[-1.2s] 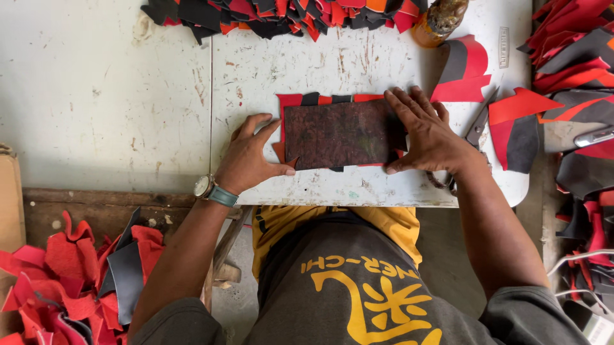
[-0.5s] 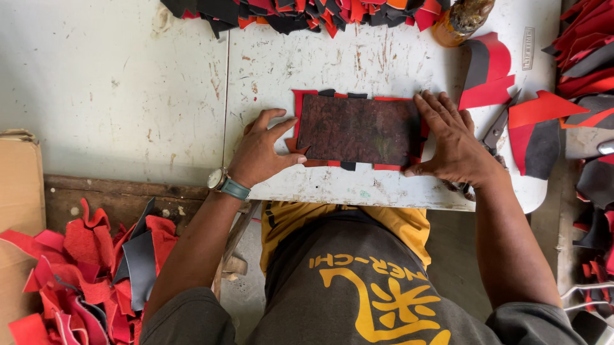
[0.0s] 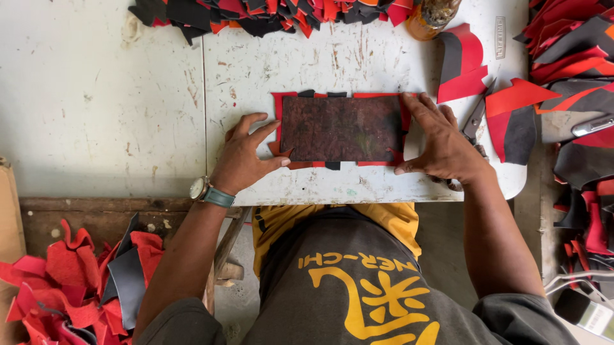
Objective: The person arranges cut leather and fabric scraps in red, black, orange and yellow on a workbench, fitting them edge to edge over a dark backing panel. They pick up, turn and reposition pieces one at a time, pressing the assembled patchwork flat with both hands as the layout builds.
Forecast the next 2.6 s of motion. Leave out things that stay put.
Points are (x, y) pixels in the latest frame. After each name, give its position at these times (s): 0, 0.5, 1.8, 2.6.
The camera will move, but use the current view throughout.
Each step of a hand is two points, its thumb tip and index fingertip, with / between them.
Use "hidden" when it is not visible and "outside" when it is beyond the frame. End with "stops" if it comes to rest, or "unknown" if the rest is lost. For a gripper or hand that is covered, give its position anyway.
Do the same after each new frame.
left hand: (287, 165)/(278, 123) (250, 123)/(246, 114) (293, 168)/(274, 128) (289, 165)/(276, 131)
right hand: (397, 177)/(407, 93) (438, 131)/(444, 117) (396, 174)/(421, 126) (391, 176)/(415, 130)

